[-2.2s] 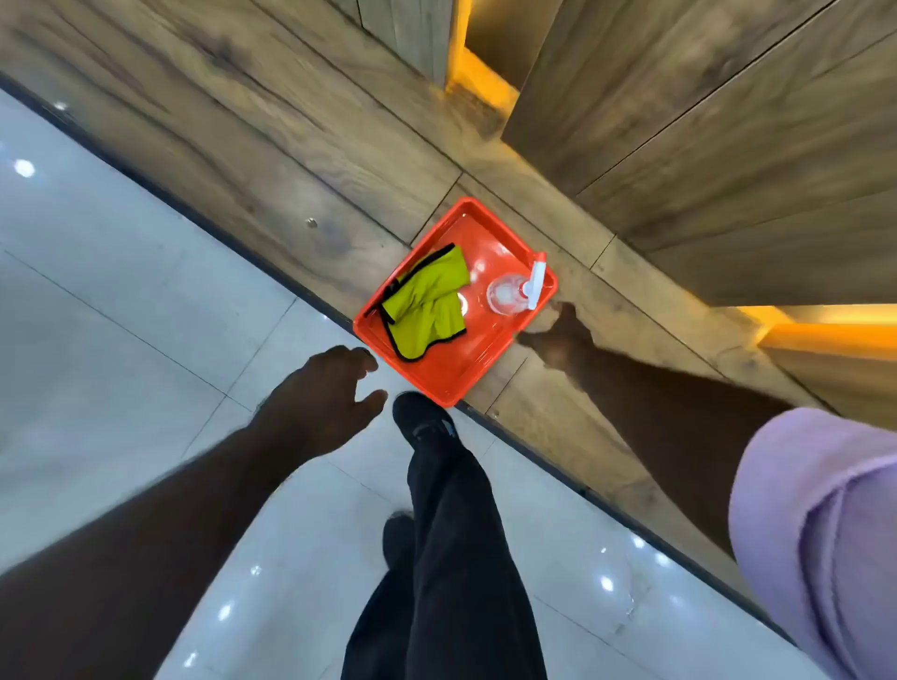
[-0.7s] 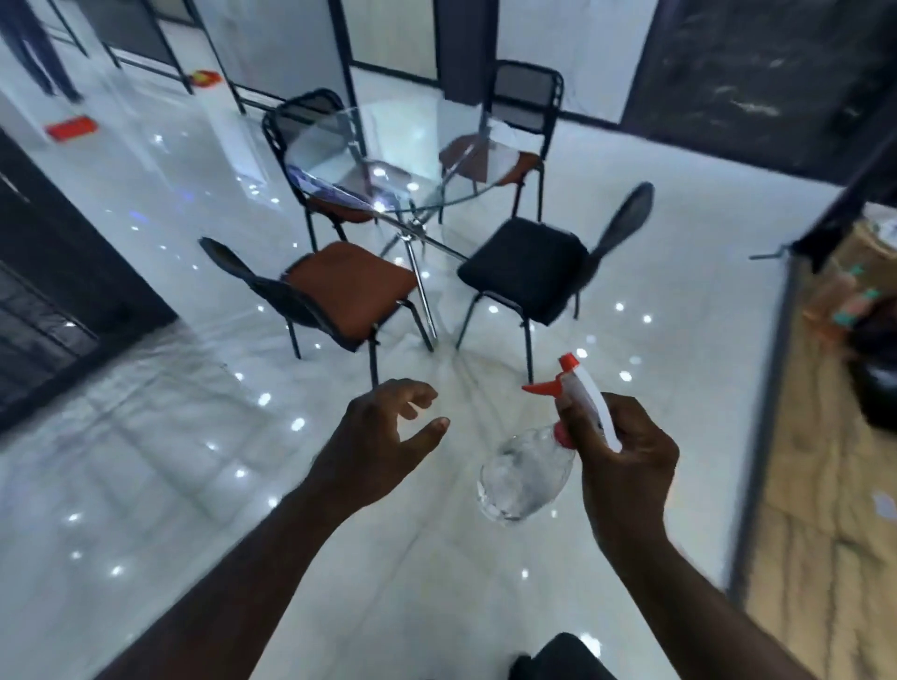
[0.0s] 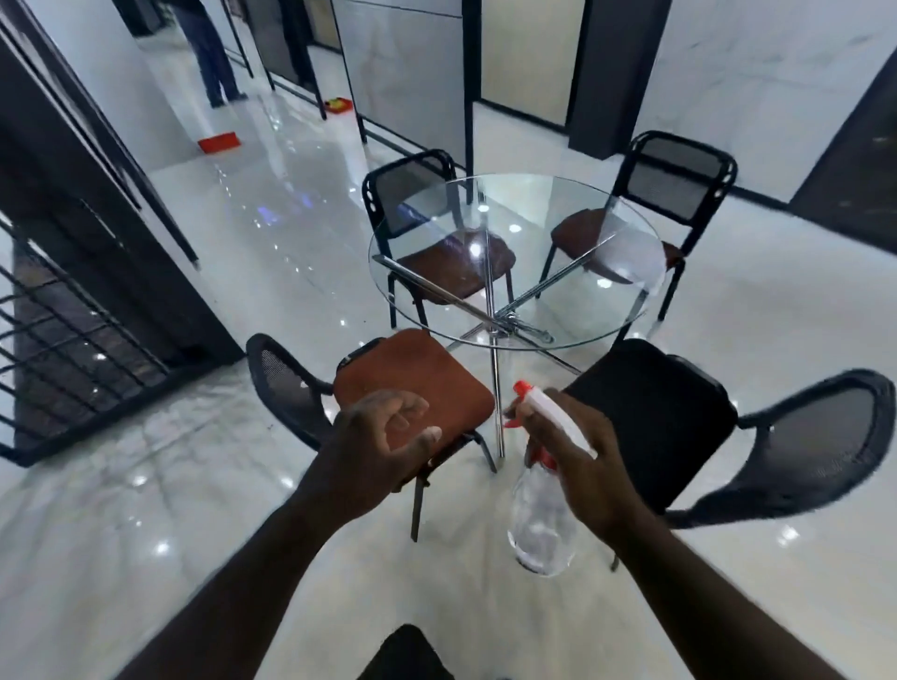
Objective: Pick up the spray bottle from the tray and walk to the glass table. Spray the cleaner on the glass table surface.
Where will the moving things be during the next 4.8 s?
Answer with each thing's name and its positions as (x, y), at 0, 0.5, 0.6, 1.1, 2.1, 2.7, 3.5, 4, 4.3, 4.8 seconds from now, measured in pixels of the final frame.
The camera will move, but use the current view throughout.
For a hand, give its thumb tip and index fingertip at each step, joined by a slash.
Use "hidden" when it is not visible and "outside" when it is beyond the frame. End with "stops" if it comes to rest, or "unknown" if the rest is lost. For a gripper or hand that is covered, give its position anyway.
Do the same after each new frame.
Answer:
clear spray bottle with white and red trigger head: (542, 492) (523, 360) (518, 346) (515, 321) (467, 253) (452, 229) (523, 292) (569, 334) (552, 354) (607, 357)
left hand: (437, 428)/(424, 403) (442, 329)/(438, 321) (443, 328)/(436, 315) (439, 346)/(430, 316) (408, 298)/(399, 269) (403, 306)/(401, 276) (428, 312)/(430, 283) (477, 348)/(481, 325) (482, 343)/(481, 326) (528, 326)/(528, 303)
right hand: (529, 404)/(515, 413) (503, 315)/(507, 326) (503, 308)/(507, 318) (493, 294)/(494, 300) (442, 221)/(444, 231) (426, 197)/(430, 209) (511, 264)/(513, 273) (559, 304)/(562, 313) (532, 331)/(540, 340) (595, 328)/(603, 336)

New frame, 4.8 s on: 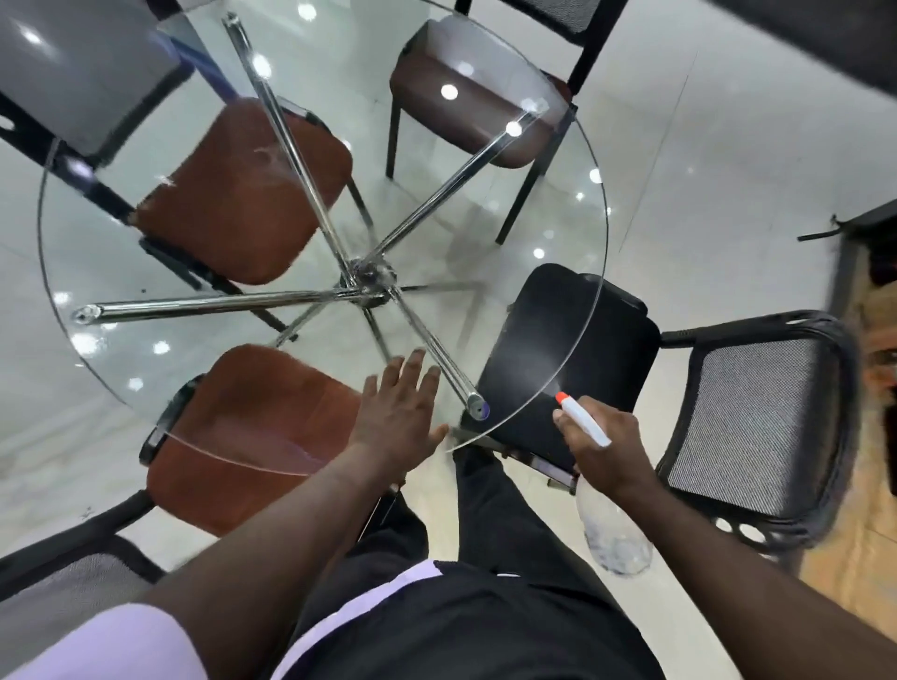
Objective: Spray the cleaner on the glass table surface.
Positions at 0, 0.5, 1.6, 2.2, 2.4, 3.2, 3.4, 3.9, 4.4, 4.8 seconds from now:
clear spray bottle with white and red trigger head: (604, 502) (636, 359) (668, 374) (640, 219) (637, 219) (614, 573) (689, 644) outside outside outside
left hand: (450, 423)/(433, 363) (471, 385)/(453, 323) (526, 348)/(513, 293) (529, 326)/(508, 274) (512, 292)/(491, 241) (446, 522)/(433, 479) (496, 542)/(491, 492) outside outside outside
right hand: (560, 413)/(581, 440) (588, 285)/(601, 307) (613, 313)/(642, 327) (600, 151)/(598, 161) (596, 144)/(591, 159) (556, 468)/(586, 500) (665, 522)/(668, 543) outside outside outside

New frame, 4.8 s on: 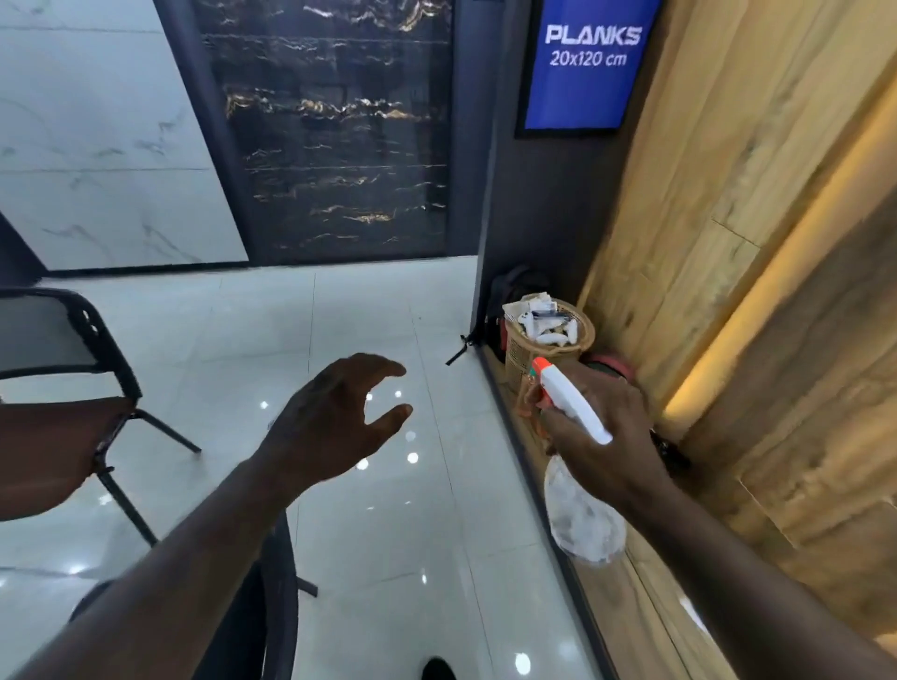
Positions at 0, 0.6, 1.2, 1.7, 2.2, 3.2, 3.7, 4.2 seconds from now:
clear spray bottle with white and red trigger head: (576, 480) (398, 300) (168, 298) (34, 328) outside outside outside outside
left hand: (411, 409)/(404, 369) (310, 325)/(300, 314) (75, 371)/(51, 376) outside outside outside outside outside
right hand: (545, 405)/(544, 409) (373, 278)/(365, 280) (110, 301)/(122, 305) outside outside outside outside outside

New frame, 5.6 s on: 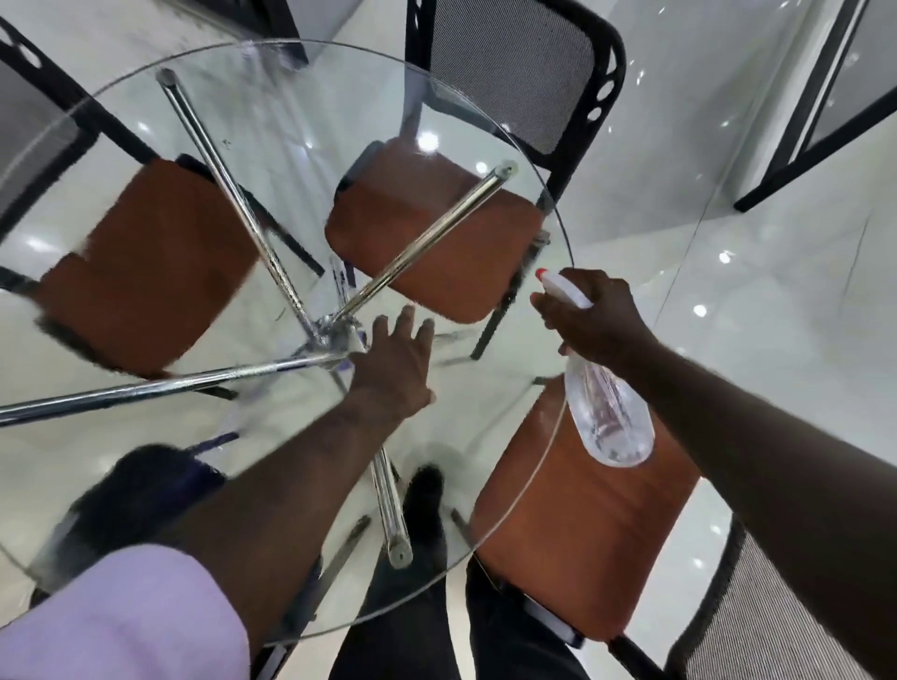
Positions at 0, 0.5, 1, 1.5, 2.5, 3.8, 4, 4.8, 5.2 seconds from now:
clear spray bottle with white and red trigger head: (600, 381) (581, 336) (613, 589) outside hidden outside outside outside (756, 94)
left hand: (434, 393)/(424, 313) (425, 392)/(425, 319) (432, 498)/(417, 449) (442, 654)/(423, 597) unknown
right hand: (540, 295)/(548, 310) (536, 248)/(534, 256) (552, 472)/(567, 492) (586, 626)/(614, 645) unknown

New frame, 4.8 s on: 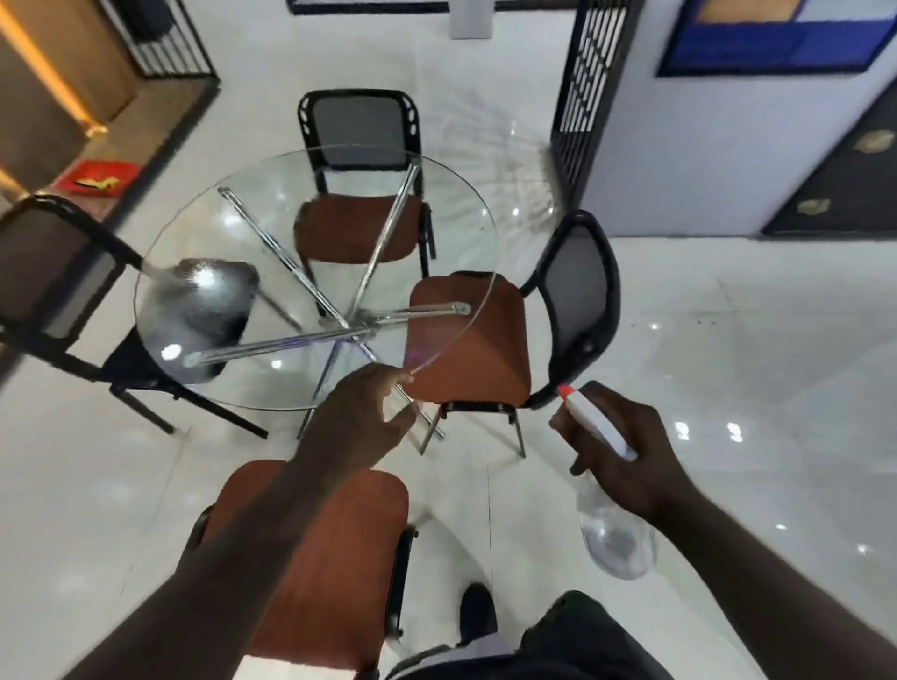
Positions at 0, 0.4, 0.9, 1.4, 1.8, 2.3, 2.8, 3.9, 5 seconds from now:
clear spray bottle with white and red trigger head: (610, 505) (540, 366) (530, 327) (532, 249) (473, 212) (471, 200) (538, 270) (636, 191) (714, 15)
left hand: (414, 407)/(408, 381) (419, 373)/(399, 354) (430, 349)/(397, 327) (434, 294)/(408, 252) (413, 293)/(398, 257) (410, 294)/(400, 260) (425, 298)/(412, 268) (558, 194)/(549, 185) (635, 19)/(620, 21)
right hand: (563, 418)/(562, 424) (482, 322)/(489, 324) (471, 303)/(474, 308) (484, 229)/(489, 236) (422, 195)/(430, 203) (434, 177)/(436, 183) (495, 243)/(500, 248) (633, 143)/(642, 144) outside

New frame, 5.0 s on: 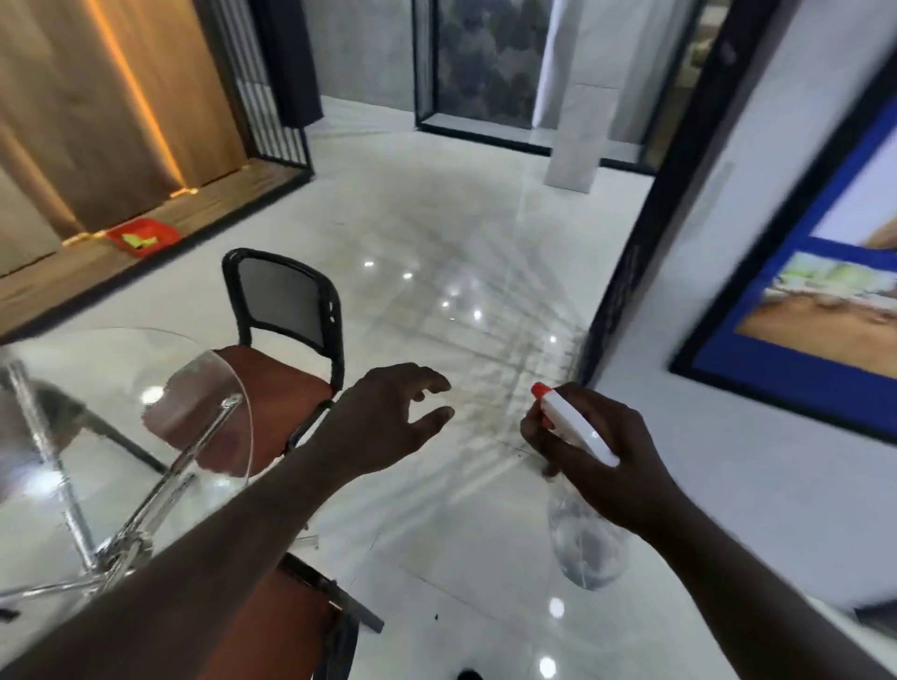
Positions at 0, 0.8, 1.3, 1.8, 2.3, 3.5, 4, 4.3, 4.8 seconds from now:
clear spray bottle with white and red trigger head: (583, 509) (359, 379) (291, 382) (267, 334) (220, 308) (127, 329) (263, 297) (291, 247) (333, 95)
left hand: (452, 411)/(446, 389) (250, 461)/(218, 461) (251, 499)/(202, 516) (238, 435)/(188, 453) (224, 433)/(186, 442) (138, 461)/(96, 480) (233, 389)/(199, 401) (230, 307)/(212, 321) (265, 123)/(253, 122)
right hand: (533, 423)/(536, 431) (292, 390)/(296, 386) (224, 415)/(232, 407) (207, 354)/(214, 355) (157, 334)/(164, 329) (51, 327)/(69, 332) (210, 311)/(215, 307) (252, 247)/(256, 239) (310, 75)/(308, 75)

